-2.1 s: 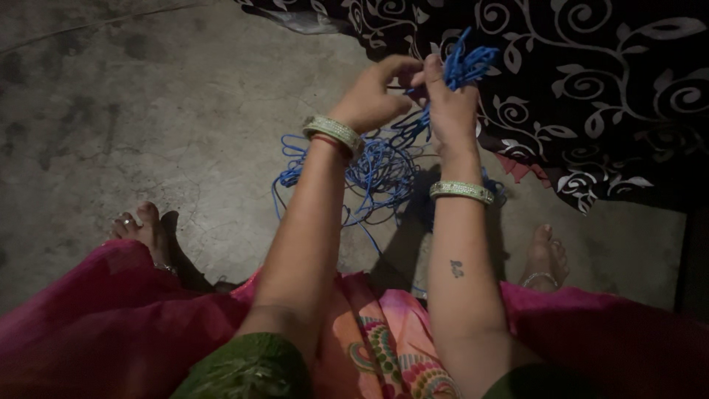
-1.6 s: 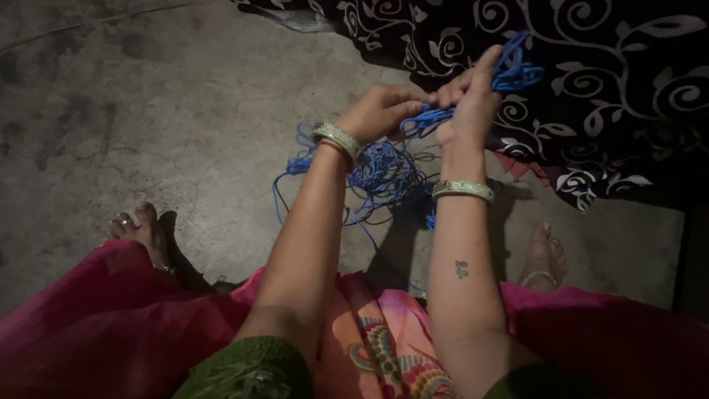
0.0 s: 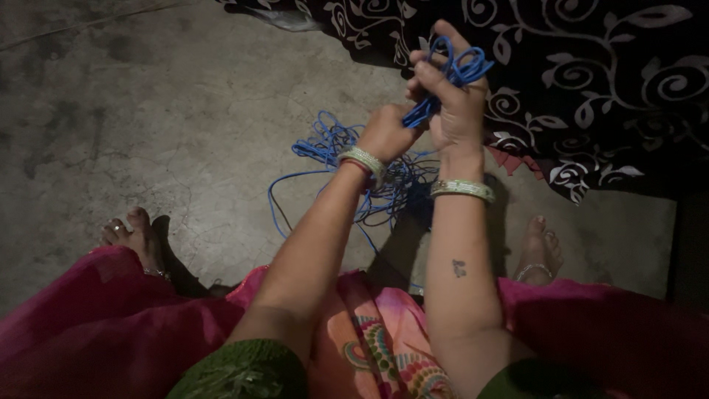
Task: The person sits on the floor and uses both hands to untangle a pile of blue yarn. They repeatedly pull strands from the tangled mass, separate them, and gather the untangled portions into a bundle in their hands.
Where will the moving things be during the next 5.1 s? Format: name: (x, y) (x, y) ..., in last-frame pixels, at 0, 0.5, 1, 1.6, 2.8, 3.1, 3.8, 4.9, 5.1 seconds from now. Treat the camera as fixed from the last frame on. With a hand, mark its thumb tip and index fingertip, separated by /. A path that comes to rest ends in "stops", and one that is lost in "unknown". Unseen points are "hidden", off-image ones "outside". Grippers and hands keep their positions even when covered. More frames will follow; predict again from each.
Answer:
blue yarn bundle: (441, 91) (436, 110) (423, 120) (417, 115) (420, 116) (418, 113) (415, 118) (427, 107) (429, 97)
left hand: (423, 123)/(419, 126) (417, 131)/(426, 127) (403, 130)/(412, 115) (405, 127)/(406, 104) (414, 124)/(409, 123) (412, 123)/(409, 122) (387, 127)/(386, 125) (382, 112)/(381, 107) (384, 94)/(384, 86)
right hand: (423, 65)/(440, 29) (512, 40)/(475, 82) (503, 53)/(476, 97) (510, 77)/(475, 104) (510, 66)/(478, 100) (508, 73)/(476, 102) (424, 72)/(433, 34) (407, 123)/(424, 128) (405, 112)/(422, 119)

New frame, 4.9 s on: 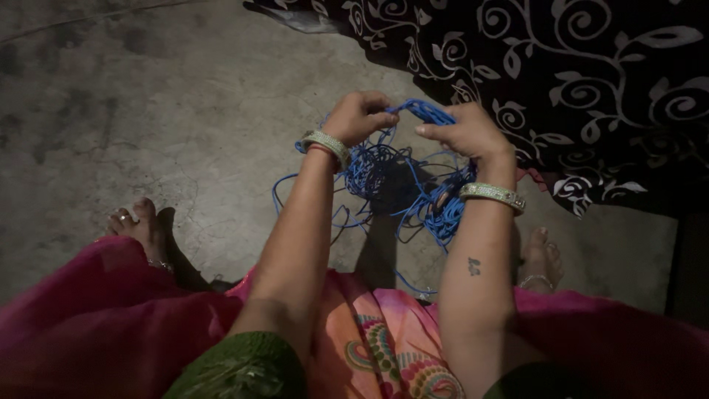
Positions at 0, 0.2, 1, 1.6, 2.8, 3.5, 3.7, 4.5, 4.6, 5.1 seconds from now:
blue yarn bundle: (438, 116) (440, 107) (442, 83) (463, 82) (480, 78) (521, 71) (517, 71) (480, 70) (481, 69) (495, 72)
left hand: (393, 119)/(392, 115) (396, 102)/(397, 94) (433, 69)/(443, 52) (429, 103)/(411, 118) (440, 119)/(413, 133) (353, 121)/(344, 92) (322, 101)/(317, 80) (432, 80)/(436, 52) (438, 92)/(443, 69) (447, 106)/(452, 85)
right hand: (418, 132)/(433, 137) (417, 120)/(432, 128) (415, 87)/(419, 101) (437, 59)/(447, 79) (458, 54)/(460, 72) (527, 30)/(510, 46) (528, 31)/(508, 45) (469, 41)/(458, 59) (471, 42)/(458, 61) (499, 45)/(479, 66)

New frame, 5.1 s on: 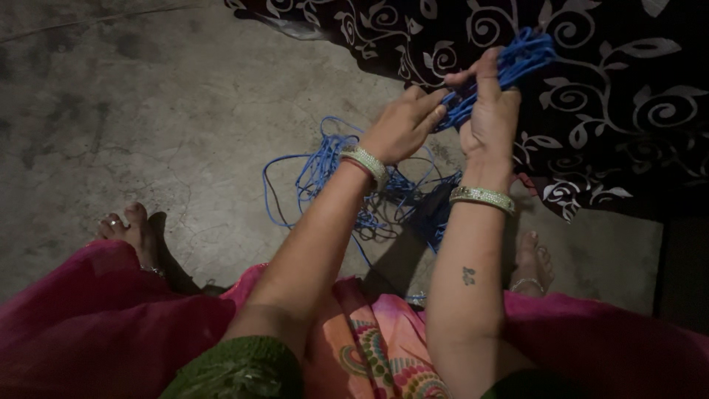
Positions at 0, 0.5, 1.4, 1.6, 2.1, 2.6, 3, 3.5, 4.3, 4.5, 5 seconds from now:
blue yarn bundle: (491, 80) (473, 76) (457, 96) (441, 96) (452, 114) (428, 110) (434, 123) (434, 117) (434, 114) (416, 122) (415, 122)
left hand: (443, 111)/(448, 91) (449, 130)/(436, 94) (420, 125)/(413, 113) (420, 127)/(411, 115) (429, 129)/(426, 103) (419, 121)/(409, 115) (428, 131)/(425, 129) (427, 126)/(419, 124) (400, 125)/(396, 121) (401, 128)/(404, 118) (403, 122)/(409, 107)
right hand: (494, 53)/(475, 73) (473, 42)/(461, 80) (489, 57)/(459, 100) (454, 47)/(444, 69) (525, 63)/(480, 101) (473, 50)/(450, 79) (533, 72)/(490, 109) (529, 73)/(490, 106) (488, 56)/(523, 35) (401, 101)/(427, 58) (398, 153)/(404, 133)

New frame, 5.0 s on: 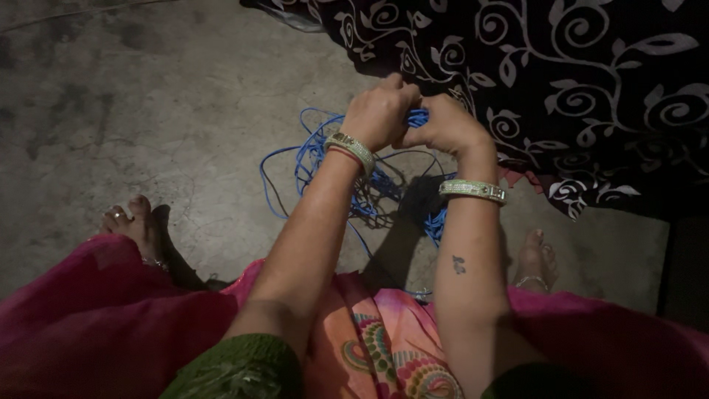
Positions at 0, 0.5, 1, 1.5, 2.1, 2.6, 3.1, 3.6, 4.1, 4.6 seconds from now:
blue yarn bundle: (419, 117) (430, 113) (445, 104) (430, 94) (437, 92) (436, 96) (430, 93) (430, 102) (440, 99) (438, 114)
left hand: (407, 117)/(413, 101) (396, 126)/(394, 108) (404, 117)/(402, 113) (394, 68)/(391, 74) (403, 78)/(402, 61) (407, 94)/(409, 88) (407, 84)/(405, 89) (424, 100)/(415, 96) (410, 95)/(407, 109) (407, 70)/(411, 62)
right hand: (401, 148)/(407, 129) (414, 133)/(421, 130) (425, 121)/(435, 123) (406, 107)/(411, 109) (414, 103)/(422, 104) (416, 108)/(420, 106) (409, 102)/(418, 111) (410, 113)/(411, 102) (418, 101)/(422, 104) (415, 80)/(422, 103)

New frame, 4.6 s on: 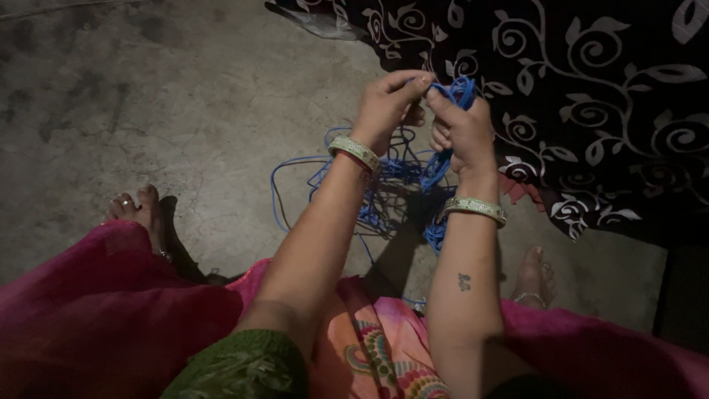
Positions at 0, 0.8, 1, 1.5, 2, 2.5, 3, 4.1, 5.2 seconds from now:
blue yarn bundle: (452, 124) (456, 122) (453, 117) (460, 119) (465, 119) (465, 126) (460, 123) (458, 117) (427, 114)
left hand: (425, 80)/(428, 73) (432, 81)/(435, 75) (434, 76)/(438, 69) (457, 86)/(461, 80) (448, 110)/(439, 106) (428, 119)/(416, 109) (399, 116)/(389, 129) (453, 124)/(447, 112) (421, 133)/(417, 133)
right hand: (433, 90)/(438, 113) (459, 78)/(447, 99) (441, 75)/(442, 101) (467, 69)/(457, 71) (493, 71)/(483, 73) (509, 64)/(501, 89) (497, 72)/(494, 100) (516, 54)/(492, 95) (425, 62)/(433, 62)

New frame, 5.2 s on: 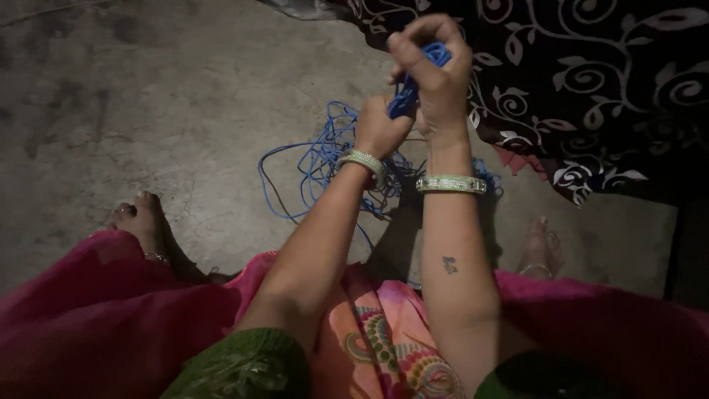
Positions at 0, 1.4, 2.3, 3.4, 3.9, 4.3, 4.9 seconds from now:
blue yarn bundle: (410, 94) (418, 109) (425, 110) (423, 122) (416, 123) (417, 126) (453, 103)
left hand: (408, 114)/(405, 115) (429, 111)/(420, 97) (424, 119)/(409, 111) (399, 131)/(405, 125) (403, 133)/(411, 109) (415, 149)/(416, 100) (402, 121)/(402, 116)
right hand: (397, 38)/(407, 37) (487, 34)/(459, 83) (517, 45)/(486, 87) (407, 87)/(425, 56) (390, 157)/(394, 91) (394, 152)/(408, 117) (420, 112)/(438, 121)

